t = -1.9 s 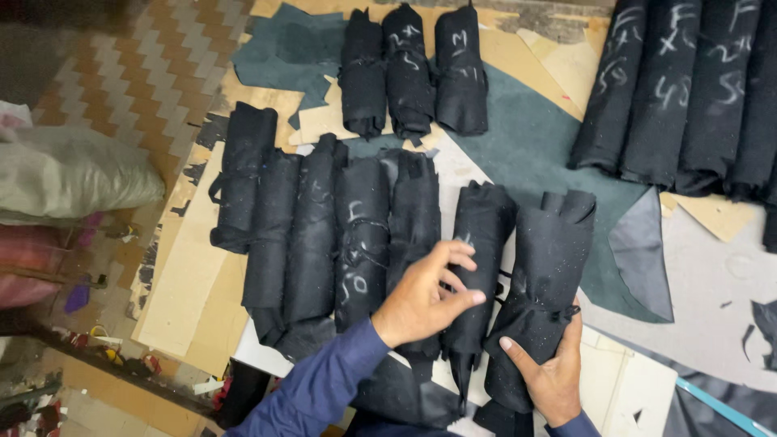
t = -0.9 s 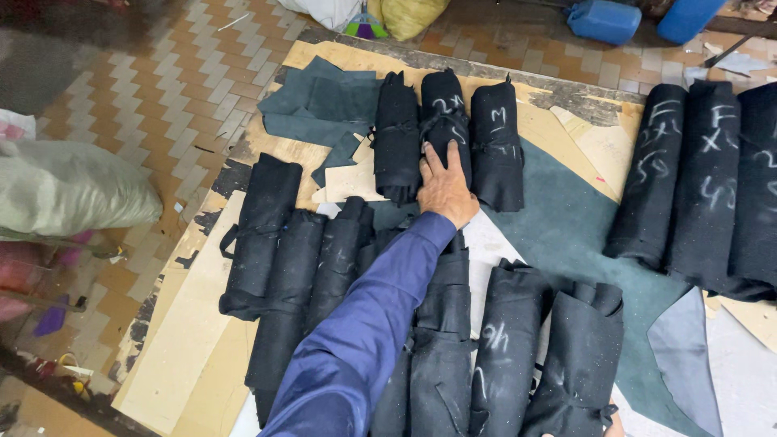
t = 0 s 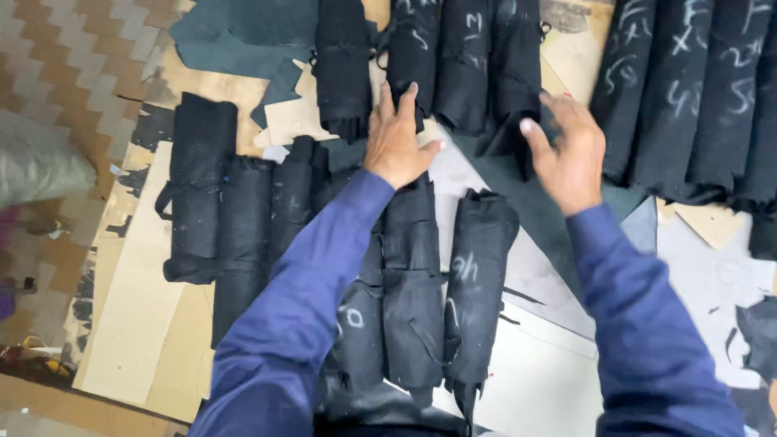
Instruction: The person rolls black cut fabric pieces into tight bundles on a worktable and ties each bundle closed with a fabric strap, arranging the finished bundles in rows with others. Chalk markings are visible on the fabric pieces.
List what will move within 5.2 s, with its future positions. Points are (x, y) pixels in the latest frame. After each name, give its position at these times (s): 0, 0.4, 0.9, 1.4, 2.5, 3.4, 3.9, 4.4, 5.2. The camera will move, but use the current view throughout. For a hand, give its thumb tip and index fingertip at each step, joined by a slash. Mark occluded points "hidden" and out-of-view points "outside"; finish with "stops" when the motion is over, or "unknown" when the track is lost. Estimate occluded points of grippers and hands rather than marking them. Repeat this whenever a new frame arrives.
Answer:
black fabric bundle marked 46: (476, 291) (475, 286) (473, 282) (474, 278) (484, 287) stops
left hand: (447, 141)/(421, 71) (458, 349)/(466, 294) (444, 310)/(455, 304) (437, 253)/(444, 248) (512, 301)/(516, 295) (493, 308)/(486, 289) (503, 299)/(500, 288) (516, 298)/(512, 289) (515, 290)/(499, 298)
right hand: (521, 126)/(545, 93) (497, 347)/(519, 305) (527, 316)/(524, 307) (539, 304)/(536, 301) (516, 296)/(508, 282) (544, 297)/(538, 289) (512, 318)/(522, 251) (517, 309)/(523, 253) (516, 320)/(527, 320)

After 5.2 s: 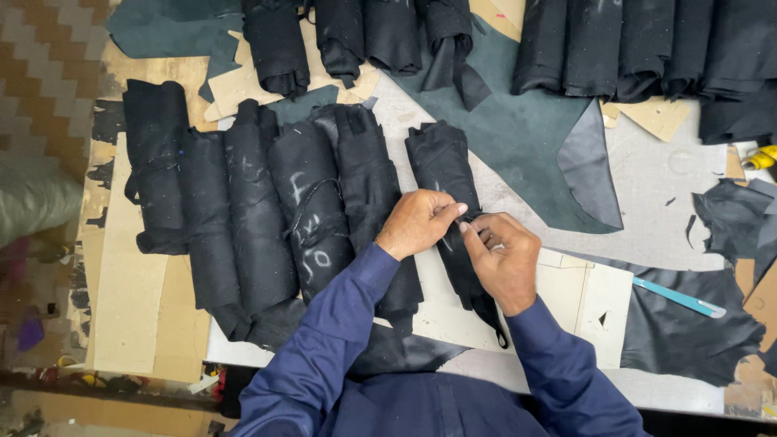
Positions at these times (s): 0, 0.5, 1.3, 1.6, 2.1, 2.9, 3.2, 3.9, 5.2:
black fabric bundle marked 46: (454, 218) (453, 218) (470, 218) (469, 219) (465, 218) (466, 217) (464, 217) (468, 230) hidden
left hand: (464, 205)/(453, 217) (463, 212)/(451, 221) (488, 212)/(482, 207) (493, 199)/(486, 191) (472, 206)/(464, 201) (474, 203)/(466, 202) (469, 207)/(466, 204) (479, 233)/(474, 220) (385, 255)/(344, 222)
right hand: (467, 230)/(476, 228) (477, 223)/(480, 224) (489, 197)/(493, 191) (480, 213)/(479, 212) (486, 207)/(481, 204) (477, 204)/(479, 205) (476, 203)/(480, 199) (486, 226)/(475, 227) unknown

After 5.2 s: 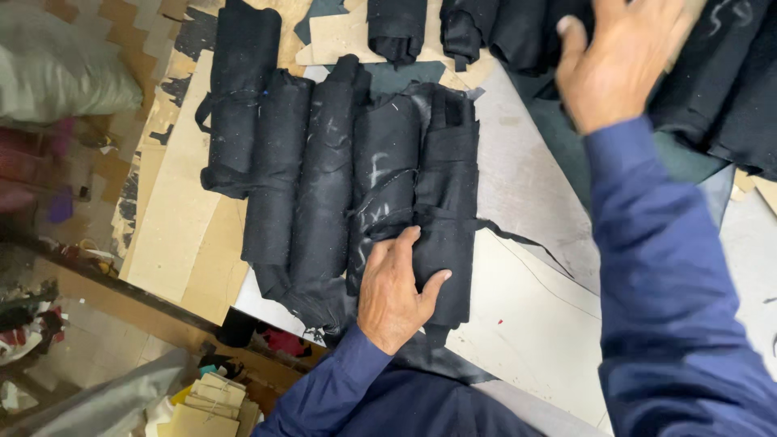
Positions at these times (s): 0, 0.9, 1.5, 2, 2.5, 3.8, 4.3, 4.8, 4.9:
long black fabric bundle: (446, 216) (529, 264) (519, 286) (527, 281) (529, 283) (541, 291) (535, 289) (541, 288) (542, 289)
left hand: (446, 273)/(414, 226) (510, 317)/(503, 251) (520, 305)/(532, 286) (551, 277)/(549, 260) (561, 276)/(550, 275) (554, 308)/(568, 283) (560, 328)/(551, 308) (561, 317)/(558, 297) (558, 309)/(558, 299)

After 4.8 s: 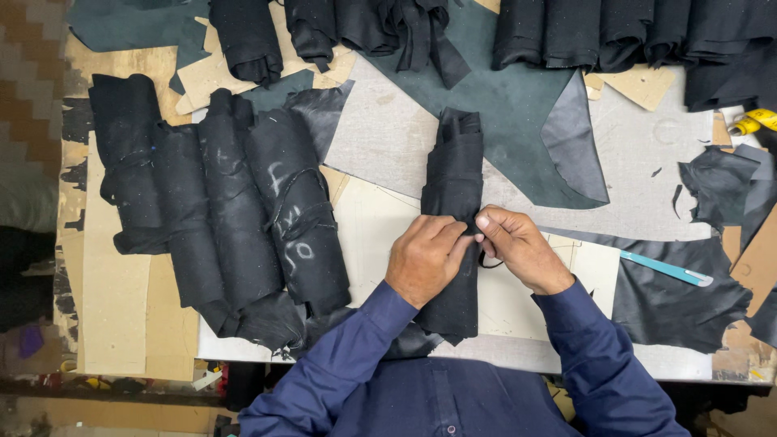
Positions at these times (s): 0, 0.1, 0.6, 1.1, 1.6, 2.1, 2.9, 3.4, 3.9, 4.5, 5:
long black fabric bundle: (452, 223) (452, 224) (452, 225) (449, 227) (456, 227) (458, 229) (459, 229) (460, 229) (465, 232) (421, 133) (354, 9)
left hand: (473, 241)/(463, 224) (466, 234)/(462, 225) (440, 226)/(449, 240) (469, 222)/(449, 228) (487, 228)/(477, 220) (469, 232)/(468, 197) (479, 232)/(473, 225) (480, 239)/(468, 216) (473, 248)/(472, 240) (401, 233)/(368, 199) (346, 248)/(256, 216)
right hand: (483, 217)/(481, 242) (482, 216)/(481, 242) (482, 243)/(480, 233) (489, 239)/(498, 229) (493, 225)/(499, 216) (485, 221)/(478, 217) (488, 224)/(492, 221) (485, 245)/(483, 233) (492, 250)/(480, 248) (408, 221)/(454, 145) (323, 5)/outside

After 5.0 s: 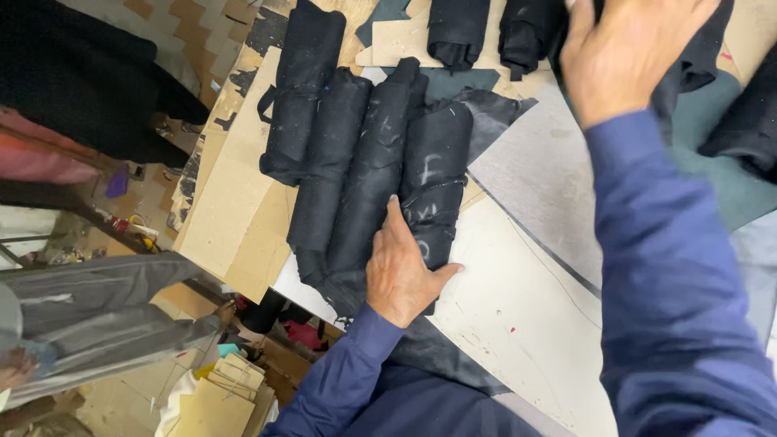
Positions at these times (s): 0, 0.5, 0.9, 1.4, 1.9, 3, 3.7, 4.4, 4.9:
long black fabric bundle: (613, 49) (606, 76) stops
black fabric bundle marked F 2XL 50: (431, 200) (512, 266) (550, 307) (555, 313) (566, 315) (563, 320) (572, 321) stops
left hand: (457, 269)/(389, 199) (528, 335)/(482, 245) (512, 288)/(506, 288) (551, 291)/(550, 285) (502, 251)/(507, 250) (530, 295)/(547, 297) (550, 318)/(553, 304) (554, 314)/(548, 288) (553, 303)/(540, 277)
right hand: (573, 27)/outside (538, 297)/(557, 260) (636, 322)/(638, 313) (622, 381)/(641, 345) (659, 348)/(655, 344) (530, 340)/(531, 325) (619, 304)/(609, 292) (584, 285)/(572, 275) (565, 322)/(592, 279)

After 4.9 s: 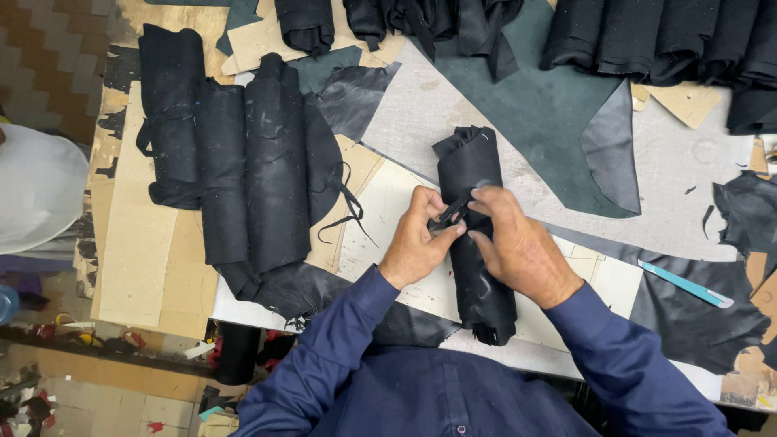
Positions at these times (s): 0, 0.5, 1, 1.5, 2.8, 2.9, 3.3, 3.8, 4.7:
left hand: (463, 227)/(444, 208) (456, 230)/(448, 207) (458, 225)/(465, 226) (430, 240)/(432, 233) (493, 211)/(484, 182) (481, 221)/(475, 201) (478, 211)/(473, 206) (476, 223)/(475, 211) (476, 231)/(474, 223)
right hand: (474, 237)/(477, 189) (473, 231)/(450, 205) (459, 252)/(480, 213) (499, 247)/(504, 239) (490, 211)/(483, 204) (490, 208)/(485, 202) (491, 227)/(490, 223) (483, 213)/(495, 212) (498, 228)/(488, 227)

